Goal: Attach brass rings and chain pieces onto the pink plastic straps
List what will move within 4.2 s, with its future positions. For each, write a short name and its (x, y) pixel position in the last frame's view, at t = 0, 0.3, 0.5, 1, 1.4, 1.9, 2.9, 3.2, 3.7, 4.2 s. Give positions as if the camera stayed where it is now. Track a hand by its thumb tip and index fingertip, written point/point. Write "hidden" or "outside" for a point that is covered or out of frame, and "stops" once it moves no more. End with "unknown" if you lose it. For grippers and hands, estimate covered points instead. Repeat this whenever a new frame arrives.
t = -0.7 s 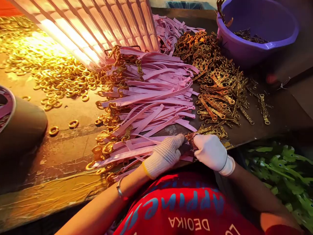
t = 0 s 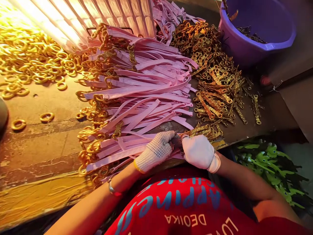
brass chain piece: (183, 136) (186, 135) (186, 136) (188, 136) (189, 136) (196, 131) hidden hidden hidden hidden
brass ring: hidden hidden hidden hidden hidden hidden (175, 129) (179, 127) (167, 144) (173, 136)
brass chain piece: hidden hidden hidden hidden hidden hidden (175, 131) (177, 131) (168, 145) (175, 138)
left hand: (172, 145)/(177, 145) (178, 140)/(177, 144) (179, 138)/(179, 144) (179, 138)/(178, 143) (181, 138)/(177, 145) (176, 139)/(181, 131) (174, 135)/(168, 111) (172, 132)/(167, 118) (173, 140)/(172, 124) (176, 133)/(176, 129)
right hand: (186, 147)/(185, 147) (189, 141)/(188, 139) (190, 142)/(187, 138) unknown

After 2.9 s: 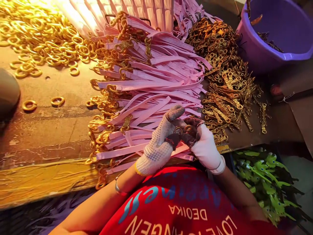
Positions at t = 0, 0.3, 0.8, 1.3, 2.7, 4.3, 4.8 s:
brass ring: (189, 130) (193, 128) (179, 144) (184, 136) (196, 129) (194, 137) (194, 137)
brass chain piece: (192, 133) (194, 133) (183, 146) (189, 139) (200, 131) (198, 139) (205, 137)
left hand: (186, 136)/(181, 110) (183, 132)/(178, 117) (183, 140)/(181, 123) (187, 133)/(186, 129) (180, 147)/(184, 146) (183, 148)/(185, 149) (184, 145)/(189, 137)
right hand: (178, 137)/(181, 123) (179, 134)/(187, 126) (179, 149)/(174, 135) (183, 145)/(186, 144) (197, 138)/(196, 145) (192, 148)/(195, 146) (199, 145)/(200, 144)

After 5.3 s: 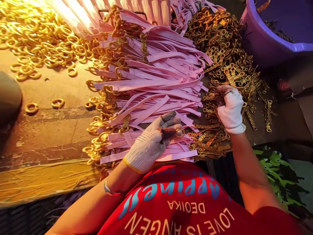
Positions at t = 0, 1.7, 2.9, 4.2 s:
brass chain piece: (220, 98) hidden (189, 137) hidden
large pile of pink straps: (156, 78) (156, 78) (156, 78) (162, 71)
small bundle of pink straps with chains: hidden (139, 148) (139, 148) (158, 142)
left hand: (181, 131)/(177, 116) (178, 133)/(175, 139) (169, 148)/(178, 147) (184, 96)/(187, 76)

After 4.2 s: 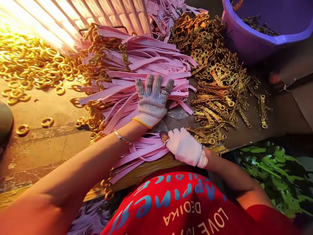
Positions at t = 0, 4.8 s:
small bundle of pink straps with chains: (144, 151) (103, 157)
left hand: (170, 101)/(171, 81) (122, 103)/(128, 109)
right hand: (171, 142)/(170, 142) (197, 76)/(190, 68)

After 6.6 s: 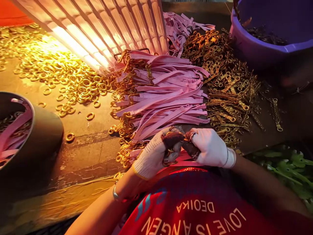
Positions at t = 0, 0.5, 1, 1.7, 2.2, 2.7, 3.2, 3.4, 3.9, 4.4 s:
handful of brass rings: (170, 153) (171, 149) (173, 146) (179, 149) (183, 152) (183, 139) (180, 141) (181, 142) (183, 137) (180, 135)
brass chain piece: (187, 139) (215, 119) (191, 134) (197, 139) (202, 141) (208, 135) stops
pink plastic strap: hidden (181, 112) (180, 128) (157, 142) (160, 142) hidden hidden hidden hidden hidden
left hand: (184, 134)/(179, 145) (178, 112)/(179, 105) (183, 130)/(182, 135) (190, 143)/(189, 147) (195, 141)/(195, 142) (185, 124)/(196, 128) (185, 130)/(190, 127) (186, 130)/(192, 129) (185, 123)/(189, 122) (181, 121)/(184, 119)
right hand: (186, 146)/(190, 142) (214, 127)/(209, 120) (197, 142)/(191, 138) (203, 146)/(199, 145) (208, 152)/(209, 154) (212, 102)/(210, 104) (219, 96)/(215, 92) (233, 94)/(233, 86) (225, 113)/(225, 109) (231, 120)/(226, 116)

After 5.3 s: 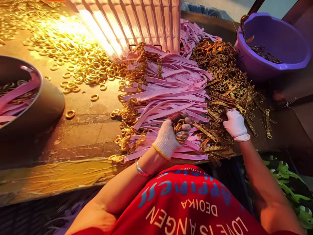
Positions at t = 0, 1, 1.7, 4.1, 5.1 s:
handful of brass rings: (181, 130) (178, 137) hidden hidden hidden
brass chain piece: (226, 115) (190, 133) (188, 130) (184, 136) hidden
left hand: (182, 117)/(184, 116) (179, 123)/(187, 122) (184, 129)/(187, 126) (158, 136)/(159, 136) unknown
right hand: (228, 118)/(225, 116) (190, 135)/(186, 128) (187, 139)/(182, 137) (182, 137)/(185, 137) (188, 136)/(182, 141)

